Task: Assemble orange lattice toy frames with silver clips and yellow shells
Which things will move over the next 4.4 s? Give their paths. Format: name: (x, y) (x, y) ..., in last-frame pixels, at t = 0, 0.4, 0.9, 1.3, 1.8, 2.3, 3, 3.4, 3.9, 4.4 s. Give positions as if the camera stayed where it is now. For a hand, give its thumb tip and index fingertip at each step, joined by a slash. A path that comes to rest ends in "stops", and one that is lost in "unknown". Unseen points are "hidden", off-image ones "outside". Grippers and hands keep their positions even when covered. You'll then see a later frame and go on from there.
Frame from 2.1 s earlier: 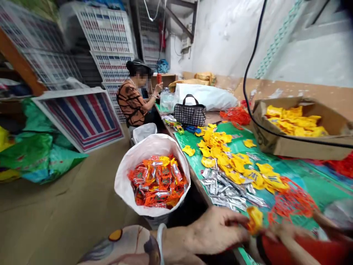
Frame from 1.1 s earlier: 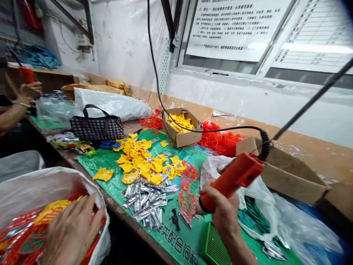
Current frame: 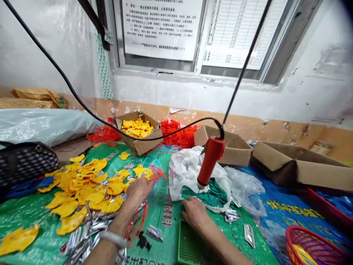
orange lattice frame: (154, 174) (144, 184) (159, 202) (161, 217) (152, 232) (157, 229) (160, 230) stops
teal plastic piece: hidden hidden (174, 208) (179, 206) (167, 231) (171, 228) (170, 233) (170, 234) (169, 236) (169, 237)
left hand: (155, 180)/(152, 183) (142, 180)/(147, 185) (152, 202)/(160, 202) (166, 231)/(166, 219) (150, 219)/(158, 226) (159, 221)/(162, 215) (161, 219)/(163, 216) (162, 220)/(164, 216) (160, 222)/(162, 215) (164, 226)/(163, 216)
right hand: (186, 209)/(185, 206) (186, 209)/(180, 213) (176, 211)/(168, 200) (180, 208)/(175, 208) (164, 243)/(164, 236) (167, 240)/(169, 215) (169, 241)/(165, 218) (170, 240)/(166, 218) (171, 242)/(164, 217) (171, 244)/(166, 216)

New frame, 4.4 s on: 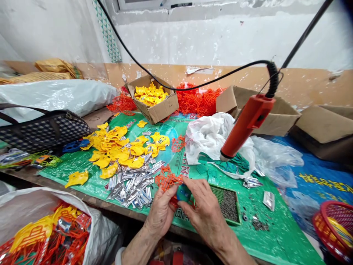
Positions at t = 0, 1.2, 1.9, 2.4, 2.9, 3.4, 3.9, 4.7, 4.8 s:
red electric screwdriver: (246, 127) (246, 127) (246, 127) (254, 113) (251, 157) (250, 159) (250, 159) (274, 159) (279, 166)
orange lattice frame: (174, 188) (174, 190) (182, 207) (187, 213) (186, 212) (187, 214) (189, 216) (191, 214) (192, 213)
teal plastic piece: (183, 193) (183, 196) (186, 207) (190, 213) (189, 212) (189, 214) (191, 215) (194, 213) (195, 212)
left hand: (178, 184)/(177, 176) (178, 189)/(178, 180) (190, 206)/(186, 194) (194, 214)/(191, 199) (192, 212)/(190, 198) (192, 214)/(190, 199) (194, 215)/(193, 202) (196, 214)/(194, 200) (196, 214)/(196, 197)
right hand: (185, 198)/(180, 177) (185, 201)/(183, 180) (243, 183)/(264, 164) (224, 136)/(227, 122) (218, 166)/(224, 166) (219, 167)/(223, 168) (219, 167)/(224, 168) (228, 170)/(235, 168) (230, 178)/(239, 164)

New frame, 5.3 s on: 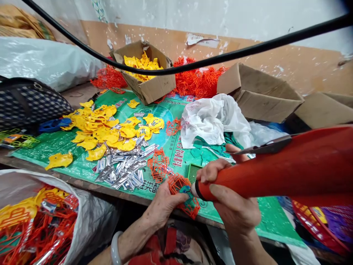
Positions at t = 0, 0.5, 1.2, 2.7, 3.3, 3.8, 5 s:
red electric screwdriver: (281, 169) (278, 173) (277, 172) (250, 145) (280, 142) (287, 162) (289, 176)
orange lattice frame: (184, 195) (183, 195) (182, 195) (177, 189) stops
teal plastic piece: (186, 193) (185, 192) (184, 192) (179, 189) stops
left hand: (190, 197)/(189, 183) (189, 196)/(187, 184) (191, 196)/(189, 183) (182, 188)/(182, 180) (182, 187)/(180, 179) (181, 189)/(182, 177) (182, 193)/(182, 183)
right hand: (209, 184)/(229, 150) (199, 187)/(211, 166) (196, 186)/(209, 155) (214, 153)/(218, 153) (223, 155)/(230, 153) (209, 177)/(228, 144) (208, 186)/(228, 155)

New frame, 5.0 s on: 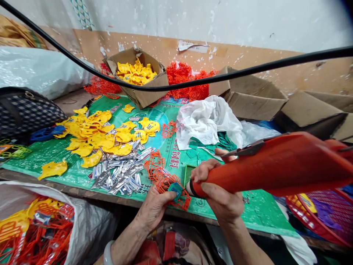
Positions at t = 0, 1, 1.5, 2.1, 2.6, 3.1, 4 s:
red electric screwdriver: (270, 168) (275, 173) (298, 176) (258, 141) (247, 142) (244, 143) (256, 168)
left hand: (179, 194)/(179, 183) (177, 190)/(177, 181) (175, 191)/(176, 179) (176, 189)/(175, 181) (176, 190)/(173, 179) (174, 190)/(171, 175) (177, 190)/(176, 179)
right hand: (201, 183)/(219, 152) (199, 183)/(215, 157) (211, 185)/(230, 158) (217, 152)/(222, 153) (211, 152)/(215, 153) (211, 152)/(214, 152) (202, 187)/(217, 150)

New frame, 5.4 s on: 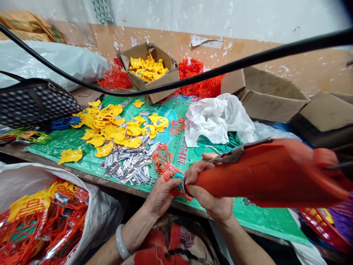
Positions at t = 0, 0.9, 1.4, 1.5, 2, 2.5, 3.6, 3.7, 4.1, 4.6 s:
red electric screwdriver: hidden (251, 139) (258, 90) stops
orange lattice frame: (177, 183) (180, 186) (179, 189) (177, 188) (180, 190) (184, 192) (182, 189) (180, 190) (183, 188) (185, 188)
teal plastic piece: (178, 180) (180, 185) (179, 186) (178, 186) (179, 190) (187, 198) hidden hidden hidden hidden
silver clip: hidden hidden hidden hidden (239, 160) (211, 173) (192, 193) (188, 196) (190, 200) (187, 200)
left hand: (183, 180)/(183, 174) (183, 184)/(183, 175) (183, 190)/(177, 170) (181, 189)/(175, 168) (181, 192)/(177, 170) (182, 200)/(186, 179) (169, 193)/(164, 171) (174, 202)/(175, 179) (185, 199)/(191, 201) (184, 200)/(191, 200)

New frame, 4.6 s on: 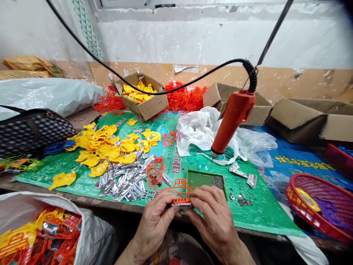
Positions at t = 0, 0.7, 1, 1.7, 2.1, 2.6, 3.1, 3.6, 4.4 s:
orange lattice frame: (179, 194) (185, 195) (185, 195) (186, 196) (186, 195) (189, 196) (191, 196) (193, 195) (188, 204)
teal plastic piece: hidden (185, 194) (186, 194) (186, 195) (186, 194) (189, 194) (191, 193) (191, 194) (187, 203)
silver clip: (182, 205) (186, 215) (186, 215) (189, 216) (188, 215) (189, 214) (190, 214) (188, 212) (188, 223)
left hand: (179, 206)/(185, 205) (180, 215)/(187, 211) (178, 214)/(187, 212) (178, 215)/(189, 212) (178, 213)/(189, 211) (175, 212)/(184, 201) (177, 211)/(186, 201) (177, 211)/(182, 197) (178, 220)/(184, 227)
right hand: (190, 207)/(188, 205) (197, 213)/(193, 215) (195, 214)/(192, 215) (198, 213)/(196, 209) (195, 212)/(191, 206) (200, 214)/(195, 207) (199, 215)/(195, 207) (199, 214)/(195, 207) (194, 218)/(192, 218)

